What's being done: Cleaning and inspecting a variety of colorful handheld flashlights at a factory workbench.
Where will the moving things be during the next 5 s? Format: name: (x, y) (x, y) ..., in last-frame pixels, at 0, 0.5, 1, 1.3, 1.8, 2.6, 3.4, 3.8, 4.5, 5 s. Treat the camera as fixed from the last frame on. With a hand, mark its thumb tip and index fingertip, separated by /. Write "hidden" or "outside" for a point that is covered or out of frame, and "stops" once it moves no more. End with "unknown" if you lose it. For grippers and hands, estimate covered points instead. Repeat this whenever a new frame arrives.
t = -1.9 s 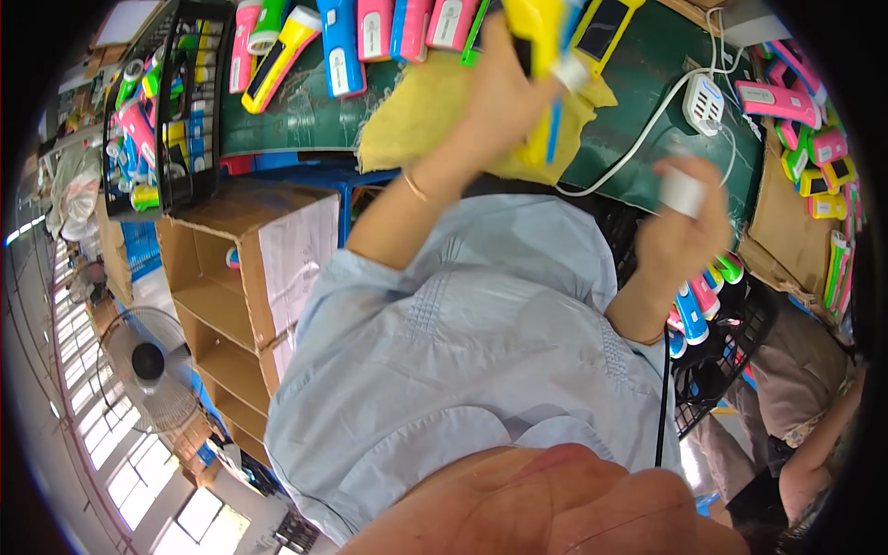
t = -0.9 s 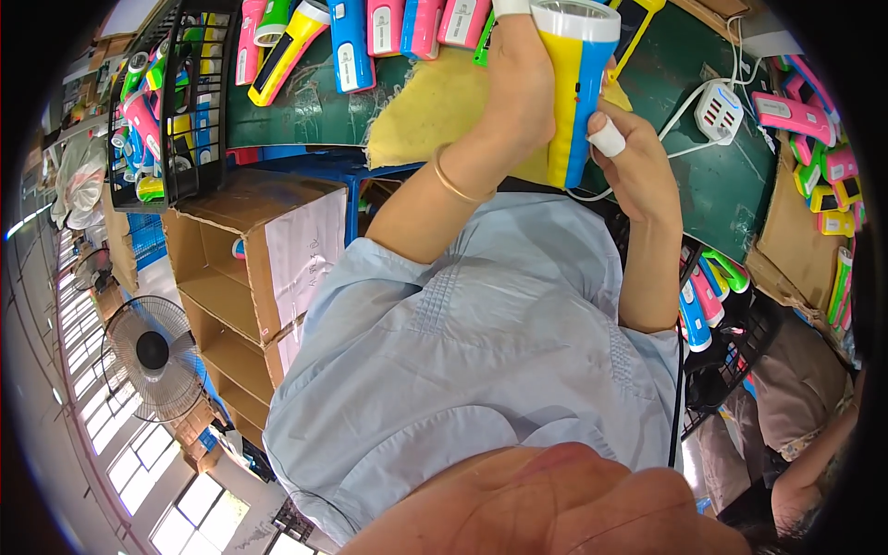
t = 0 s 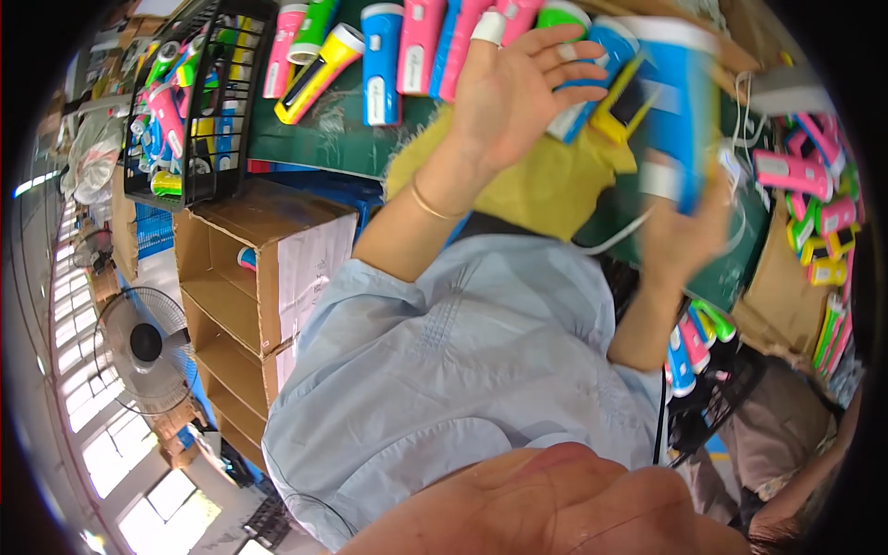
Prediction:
yellow and blue flashlight: (680, 111) (845, 252) (797, 296) stops
green and blue flashlight: hidden hidden (583, 113) (740, 368) (589, 177) (567, 109) (597, 147) (583, 153) (590, 236) (582, 190)
white charging cable: (617, 237) (670, 242) (611, 251) (637, 219) (674, 196) (621, 239) (606, 259) (660, 221) (672, 201) (603, 260)
left hand: (484, 6)/(566, 18) outside (512, 53)/(572, 11) (568, 134)/(606, 58) (622, 160)/(624, 139) (606, 35)/outside (610, 82)/(614, 86) (553, 47)/(619, 94) (584, 266)/(600, 186) (597, 217)/(597, 130)
right hand: (679, 162)/(716, 164) (834, 253)/(839, 281) (694, 170)/(606, 140) (644, 243)/(667, 208) (628, 216)/(630, 199) (651, 179)/(645, 162) (635, 182)/(635, 165) (573, 272)/(569, 250) (617, 221)/(613, 204) (625, 222)/(621, 224)

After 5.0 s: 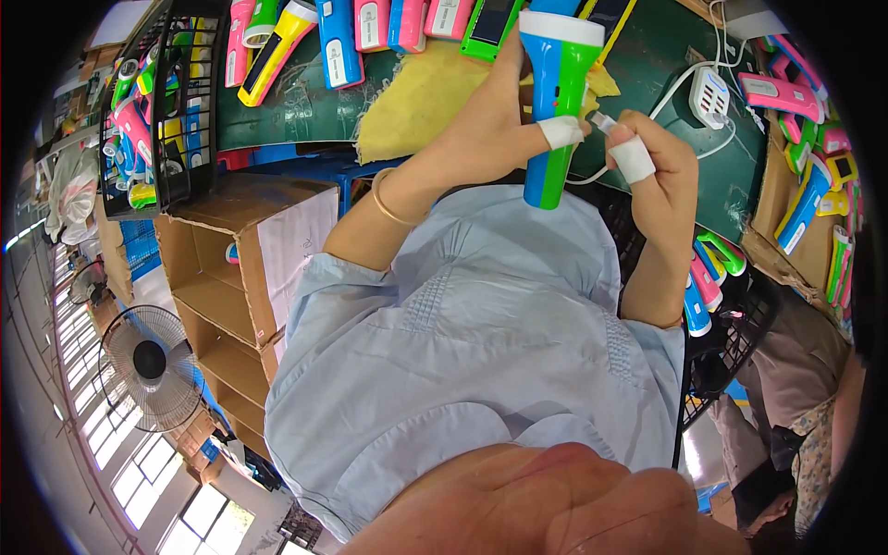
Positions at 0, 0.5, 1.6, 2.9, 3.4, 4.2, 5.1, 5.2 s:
green and blue flashlight: (556, 108) (555, 82) (354, 33) hidden hidden hidden hidden hidden
pink and green flashlight: hidden hidden hidden (746, 238) (564, 85) (563, 51) (558, 49) (557, 48)
white charging cable: (594, 178) (583, 180) (593, 178) (639, 129) (653, 117) (649, 125) (591, 176) (592, 177)
left hand: (578, 134)/(560, 47) (588, 121)/(543, 46) (289, 6)/(333, 2) (594, 114)/(607, 159) (569, 51)/(571, 34) (571, 2)/(581, 14) (579, 1)/(579, 20) (574, 3)/(579, 22)
right hand: (610, 132)/(605, 138) (585, 105)/(603, 119) (612, 117)/(608, 84) (632, 131)/(614, 98) (616, 142)/(607, 126) (621, 142)/(606, 132) (602, 75)/(596, 57) (600, 83)/(594, 66)

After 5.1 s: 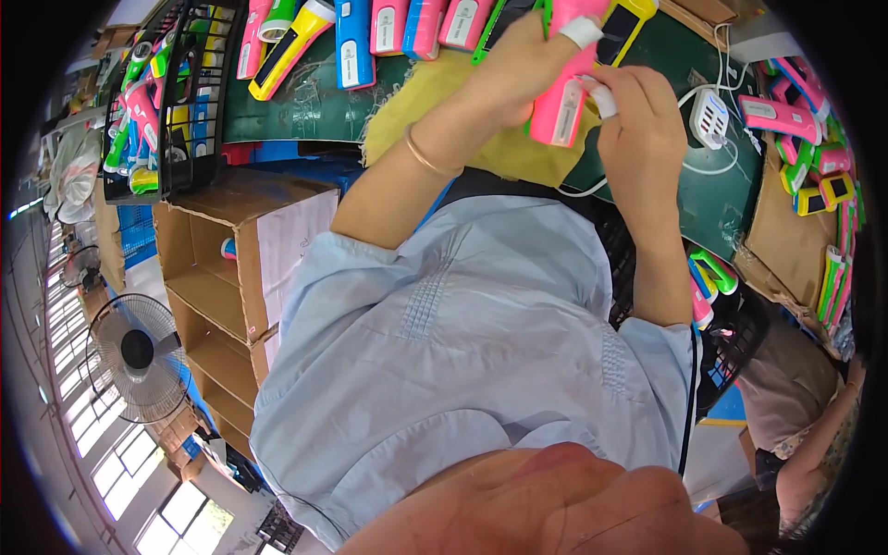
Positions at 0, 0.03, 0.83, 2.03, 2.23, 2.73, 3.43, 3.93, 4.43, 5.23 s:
pink and green flashlight: (566, 67) (565, 66) (561, 67) (559, 117) (566, 111) (565, 101) (569, 73) (558, 73) (541, 91) (836, 232)
white charging cable: (590, 191) (591, 193) (656, 146) (594, 191) (596, 190) (592, 191) (660, 127) (659, 128) (582, 192) (652, 177)
left hand: (591, 21)/(588, 40) (586, 23)/(588, 42) outside/(568, 6) (588, 150)/(559, 88) (586, 145)/(575, 76) (592, 137)/(558, 63) (563, 68)/(586, 33) (528, 18)/(579, 28) (462, 9)/(563, 34) outside
right hand: (607, 94)/(602, 76) (605, 102)/(600, 85) (553, 202)/(558, 177) (608, 156)/(602, 160) (616, 143)/(610, 151) (602, 114)/(612, 122) (557, 144)/(597, 111) (560, 134)/(602, 105) (548, 123)/(544, 100) (835, 223)/(832, 216)

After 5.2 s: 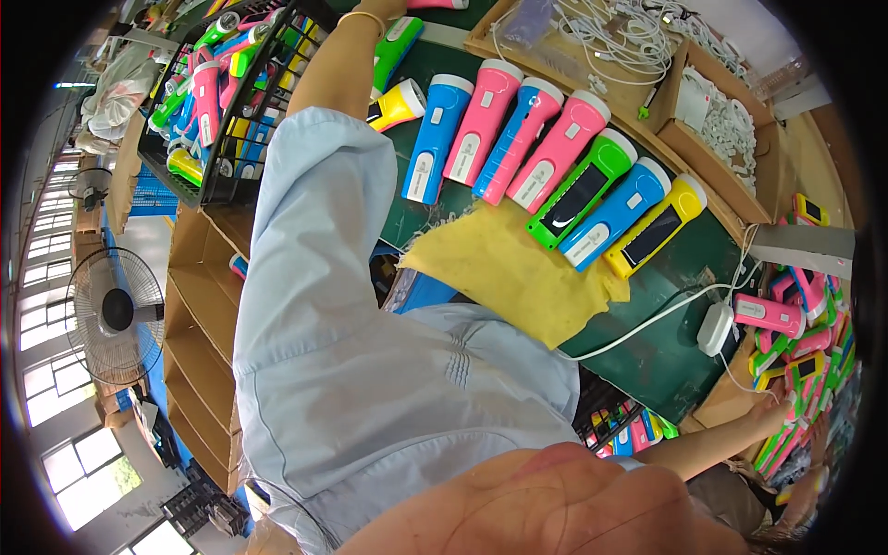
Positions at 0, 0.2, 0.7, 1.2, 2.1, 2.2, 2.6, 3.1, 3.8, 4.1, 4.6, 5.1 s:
pink and blue flashlight: hidden hidden (665, 345) (591, 282) (602, 318) (599, 324) (588, 330) (588, 293) (574, 227) (614, 264) (594, 293) (564, 288)
white charging cable: (638, 327) (638, 328) (598, 365) (644, 326) (604, 358) (601, 362) (599, 360) (605, 352) (596, 356) (596, 369) (647, 351) (635, 357)
left hand: (407, 2)/outside outside (579, 388)/(603, 331) (624, 265)/(622, 254) (597, 344)/(605, 288) (595, 348)/(604, 296) (588, 356)/(600, 318) (630, 278)/(623, 275) (644, 182)/(603, 86) (639, 220)/(653, 231) (610, 220)/(634, 256) (547, 216)/(602, 255)
right hand: (792, 397)/(792, 389) (780, 393)/(790, 378) (616, 344)/(640, 321) (610, 330)/(611, 311) (638, 281)/(635, 269) (635, 291)/(630, 280) (629, 297)/(622, 285) (653, 320)/(651, 306) (649, 316)/(637, 298) (630, 315)/(636, 301) (564, 373)/(569, 357) (533, 367)/(554, 355)

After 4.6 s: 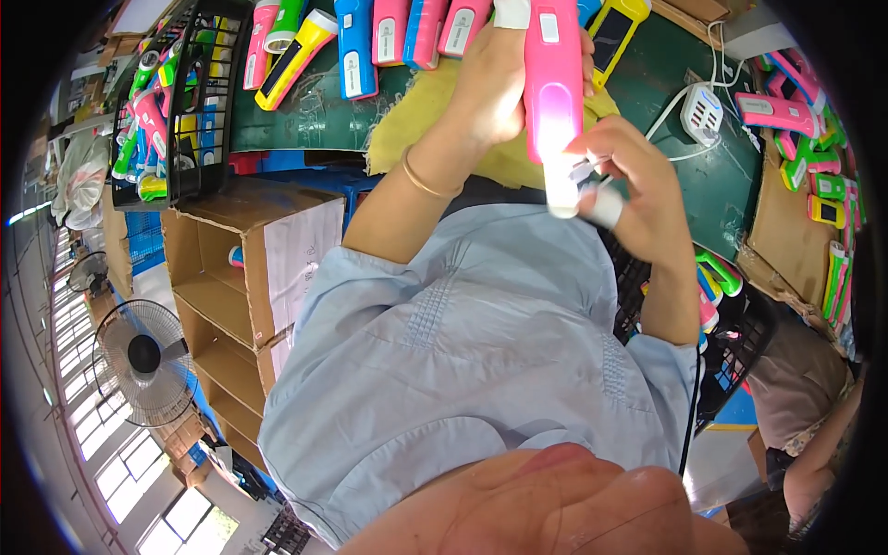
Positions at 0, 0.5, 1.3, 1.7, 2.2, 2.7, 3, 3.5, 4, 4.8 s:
pink and blue flashlight: (554, 76) (518, 85) (531, 79) (552, 96) (559, 100) (560, 90) hidden hidden hidden hidden
yellow and pink flashlight: hidden hidden hidden hidden hidden hidden hidden hidden outside (549, 96)
white charging cable: (652, 128) (645, 144) (586, 195) (593, 191) (599, 188) (575, 197) (625, 171) (599, 186) (613, 161) (643, 144)
left hand: outside/(580, 35) (464, 27)/(539, 36) (518, 38)/(558, 46) (580, 94)/(561, 62) (583, 129)/(564, 66) (569, 107)/(523, 51) (144, 52)/(148, 50) outside unknown
right hand: (572, 191)/(565, 164) (536, 201)/(546, 164) (580, 144)/(586, 124) (612, 151)/(604, 164) (600, 113)/(589, 105) (595, 115)/(597, 107) (720, 151)/(695, 142) (628, 135)/(605, 108) (619, 100)/(640, 56) (602, 168)/(606, 138)

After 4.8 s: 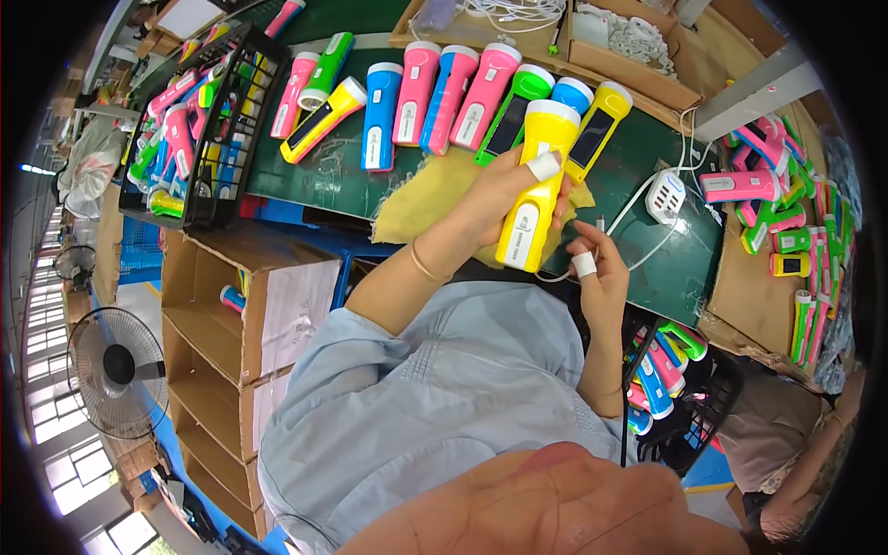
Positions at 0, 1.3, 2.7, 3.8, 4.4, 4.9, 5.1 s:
yellow and pink flashlight: (536, 187) (510, 156) (514, 171) (536, 220) (533, 193) (555, 195) (520, 177)
white charging cable: (612, 226) (575, 259) (606, 229) (559, 271) (546, 270) (554, 274) (573, 264)
left hand: (556, 158)/(563, 162) (547, 85)/(503, 42) (477, 112)/(525, 126) (555, 243)/(545, 171) (560, 223)/(525, 149) (562, 208)/(532, 139) (546, 159)/(529, 128)
right hand: (575, 249)/(580, 222) (600, 200)/(598, 188) (527, 289)/(524, 271) (579, 234)/(574, 245) (555, 213)/(568, 228) (573, 224)/(579, 230) (603, 237)/(601, 213)

